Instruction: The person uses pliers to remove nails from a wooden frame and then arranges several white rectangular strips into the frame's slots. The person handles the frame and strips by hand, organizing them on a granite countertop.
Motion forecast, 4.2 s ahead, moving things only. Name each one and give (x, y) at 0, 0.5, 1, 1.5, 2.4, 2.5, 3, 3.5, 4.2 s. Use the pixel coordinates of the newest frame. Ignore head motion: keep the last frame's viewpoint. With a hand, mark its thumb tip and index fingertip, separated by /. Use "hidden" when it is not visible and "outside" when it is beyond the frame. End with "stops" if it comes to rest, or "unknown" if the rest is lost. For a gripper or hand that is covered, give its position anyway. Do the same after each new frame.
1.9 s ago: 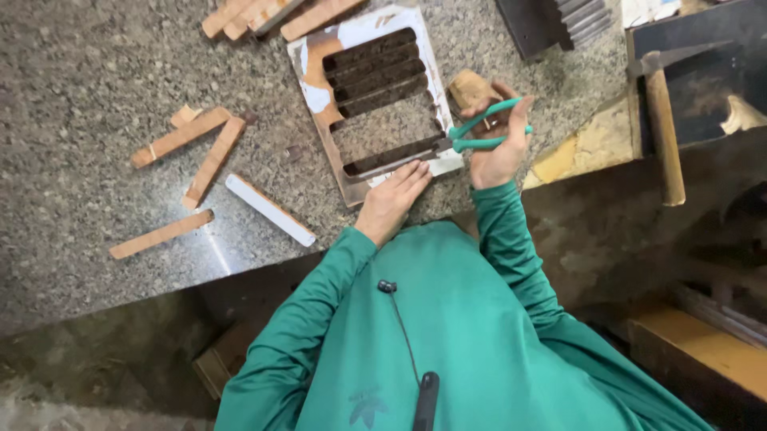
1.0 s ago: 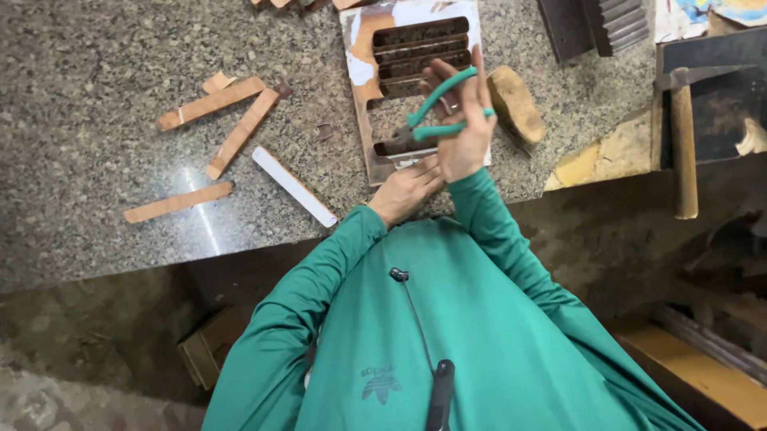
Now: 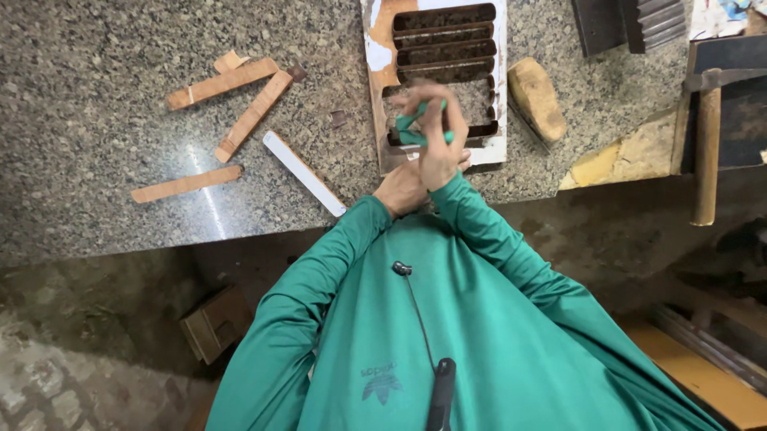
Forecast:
green-handled pliers: (415, 127) (458, 85) (551, 39) (447, 70) (452, 64) (462, 69) (453, 83) (448, 147) (546, 60)
white and brown wooden frame: (436, 81) (436, 81) (436, 81) (438, 99) (439, 103) stops
rusty metal loop: (442, 133) (464, 101) (523, 83) (552, 95) (612, 119) stops
rusty metal loops: (446, 65) (446, 65) (446, 65) hidden hidden hidden (442, 79) (460, 95) (450, 78)
left hand: (439, 186)/(451, 165) (434, 180)/(461, 161) (436, 175)/(454, 153) (396, 121)/(387, 85) (384, 119)/(379, 73) (383, 118)/(380, 73) (387, 110)/(380, 72) (442, 159)/(440, 130) (482, 176)/(488, 132)
right hand: (428, 109)/(419, 86) (492, 61)/(455, 51) (615, 7)/outside (487, 30)/(470, 17) (499, 28)/(472, 21) (543, 27)/outside (460, 110)/(463, 62) (462, 161)/(464, 114) (621, 24)/(612, 3)

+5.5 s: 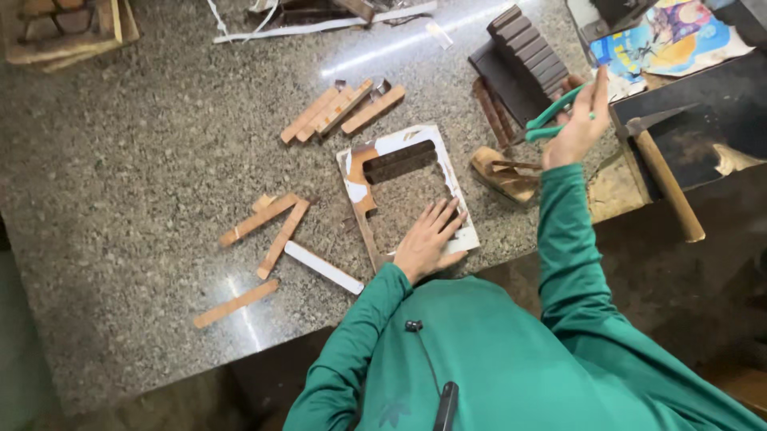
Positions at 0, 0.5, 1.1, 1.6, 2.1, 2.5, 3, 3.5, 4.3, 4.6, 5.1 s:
green-handled pliers: (548, 121) (460, 129) (431, 148) (434, 146) (387, 160) (381, 168) (377, 168) (389, 153) (458, 119) (403, 143) (439, 123)
white and brown wooden frame: (407, 200) (407, 200) (407, 200) (410, 202) (413, 202) (419, 205) (424, 200) (423, 198) (421, 201) (413, 200) (424, 198)
rusty metal loop: (399, 160) (399, 160) (394, 173) (399, 169) (402, 167) (413, 163) (421, 160) (423, 150) (410, 162) (405, 163) (413, 158)
left hand: (463, 254)/(464, 212) (466, 253)/(466, 211) (468, 260)/(465, 218) (471, 251)/(464, 223) (361, 183)/(352, 155) (370, 190)/(362, 155) (361, 177)/(364, 148) (371, 184)/(361, 152) (371, 186)/(368, 149) (369, 185)/(368, 153) (377, 187)/(371, 149)
right hand: (594, 81)/(601, 62) (496, 97)/(491, 77) (415, 130)/(417, 134) (445, 118)/(452, 86) (394, 134)/(395, 101) (384, 144)/(379, 119) (368, 157)/(369, 159) (386, 133)/(383, 106) (502, 74)/(480, 73) (389, 133)/(393, 135) (473, 85)/(463, 67)

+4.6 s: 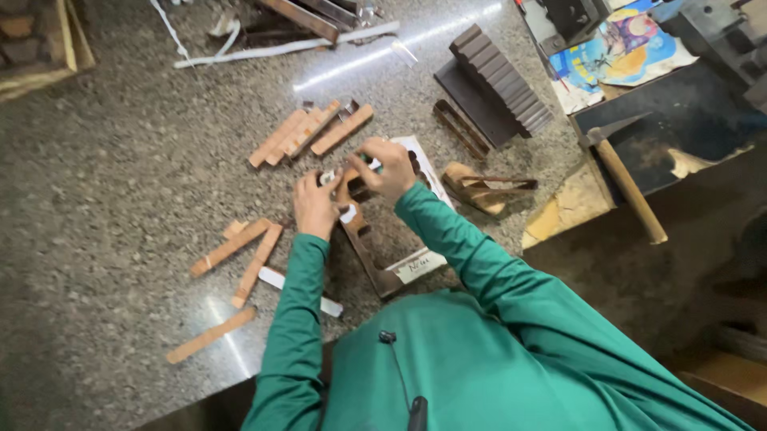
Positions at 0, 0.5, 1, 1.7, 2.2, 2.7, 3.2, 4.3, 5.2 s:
green-handled pliers: (373, 164) (406, 143) (355, 176) (365, 158) (362, 172) (377, 140) (473, 116) (532, 153) (532, 153)
white and brown wooden frame: (388, 218) (399, 216) (402, 215) (400, 213) (403, 217) (397, 218) (405, 213) (401, 216) (402, 219)
rusty metal loop: (378, 183) (385, 177) (391, 173) (384, 173) (389, 174) (380, 151) (461, 148) (459, 151) (449, 134)
left hand: (344, 206)/(340, 175) (352, 208)/(344, 171) (347, 202)/(342, 178) (352, 205)/(342, 171) (352, 205)/(345, 177) (355, 208)/(343, 178) (361, 208)/(348, 173) (352, 214)/(341, 172) (358, 211)/(342, 178)
right hand: (358, 155)/(362, 157) (435, 105)/(425, 89) (344, 162)/(342, 163) (376, 125)/(361, 118) (359, 149)/(348, 151) (347, 119)/(346, 132) (492, 81)/(503, 55) (487, 195)/(486, 149) (453, 155)/(460, 137)

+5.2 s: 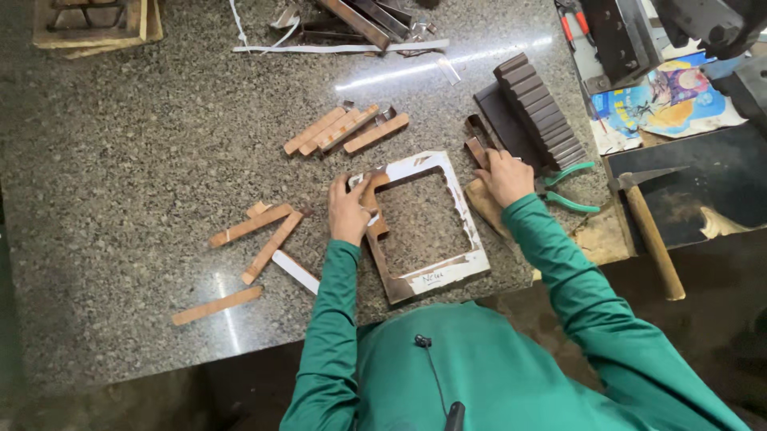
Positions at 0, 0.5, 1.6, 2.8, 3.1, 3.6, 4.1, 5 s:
rusty metal loops: (482, 140) (421, 66) hidden hidden hidden hidden hidden hidden
rusty metal loop: (477, 152) (422, 79) hidden hidden hidden hidden hidden hidden
bunch of wooden strips: (331, 129) (331, 129) (331, 129) (331, 129) (331, 129) (329, 121) (327, 97) (347, 95)
left hand: (377, 212)/(367, 177) (376, 217)/(367, 180) (368, 211)/(356, 192) (313, 211)/(307, 196) (356, 215)/(350, 201) (345, 133)/(329, 109) (323, 101)/(306, 81) (352, 117)/(340, 86)
right hand: (478, 172)/(488, 156) (435, 89)/(441, 82) (453, 222)/(449, 212) (350, 235)/(350, 227) (374, 209)/(363, 211) (397, 201)/(395, 213) (438, 213)/(437, 226) (420, 220)/(420, 236)

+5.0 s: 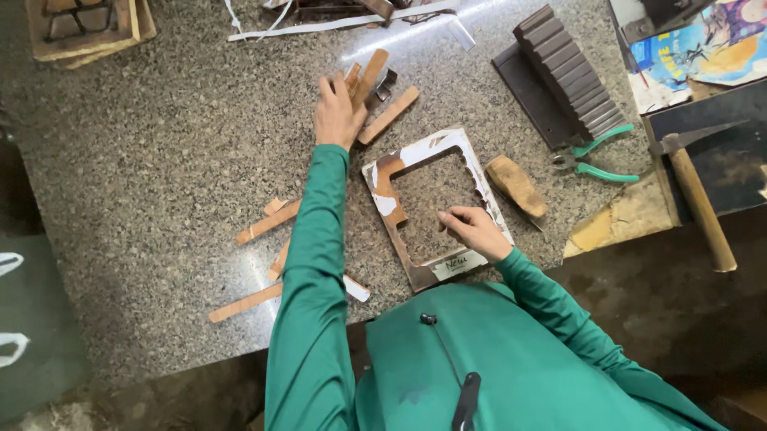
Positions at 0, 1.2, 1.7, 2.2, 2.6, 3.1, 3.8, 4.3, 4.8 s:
bunch of wooden strips: (357, 81) (349, 250) (351, 245) (352, 246) (351, 247) (350, 246) (344, 240) (338, 248) (340, 244)
wooden strip with white back: (388, 115) (361, 242) (362, 238) (364, 239) (363, 240) (363, 241) (359, 231) (352, 241) (356, 238)
bent metal strip: (368, 115) (368, 115) (364, 121) (347, 107) (334, 99) (357, 26) (362, 59) stops
left hand: (364, 105)/(348, 74) (361, 262)/(341, 239) (365, 262)/(341, 237) (366, 262)/(341, 236) (367, 263)/(343, 239) (366, 264)/(341, 238) stops
right hand: (442, 217)/(443, 232) (390, 77)/(390, 91) (399, 102)/(387, 90) (383, 97)/(374, 81) (368, 94)/(364, 82) outside (388, 359)/(358, 333) (430, 390)/(391, 358) (465, 347)/(429, 302)

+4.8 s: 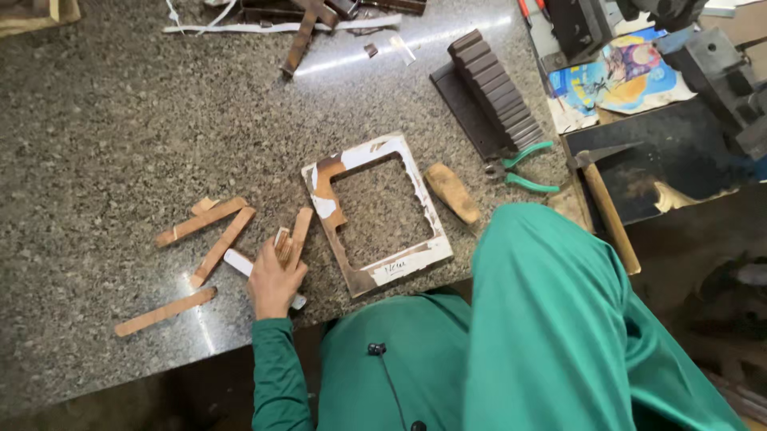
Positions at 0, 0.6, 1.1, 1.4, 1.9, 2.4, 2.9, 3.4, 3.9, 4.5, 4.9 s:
white and brown wooden frame: (376, 214) (390, 206) (384, 201) (403, 165) (391, 162) stops
worn wooden block: (452, 194) (452, 194) (452, 194) (452, 194) (477, 168) stops
bunch of wooden strips: (282, 244) (267, 269) (267, 261) (312, 223) (330, 230) (393, 245) (403, 231) (344, 236) (303, 201) (302, 179) (302, 179)
wooden strip with white back: (298, 238) (272, 254) (287, 236) (334, 199) (352, 208) (403, 226) (385, 210) (316, 217) (272, 172) (293, 147) (293, 147)
white-faced wooden strip: (264, 279) (276, 270) (290, 253) (336, 216) (355, 224) (413, 246) (414, 218) (353, 223) (355, 231) (389, 224) (434, 215)
left hand: (304, 262)/(276, 236) (293, 267)/(247, 266) (303, 259)/(254, 252) (346, 227)/(301, 211) (368, 232)/(318, 218) (421, 248)/(385, 220) (388, 235)/(382, 214) (344, 230)/(336, 217) (303, 187)/(287, 177) (355, 221)/(345, 200) (386, 234)/(371, 207)
right hand: (371, 324)/(335, 278) (408, 266)/(413, 249) (404, 267)/(403, 246) (427, 223)/(429, 208) (484, 208)/(485, 178) (464, 238)/(451, 212) (417, 246)/(412, 212) (355, 254)/(360, 219) (363, 257)/(368, 231) (397, 240)/(402, 222) (448, 231)/(450, 218)

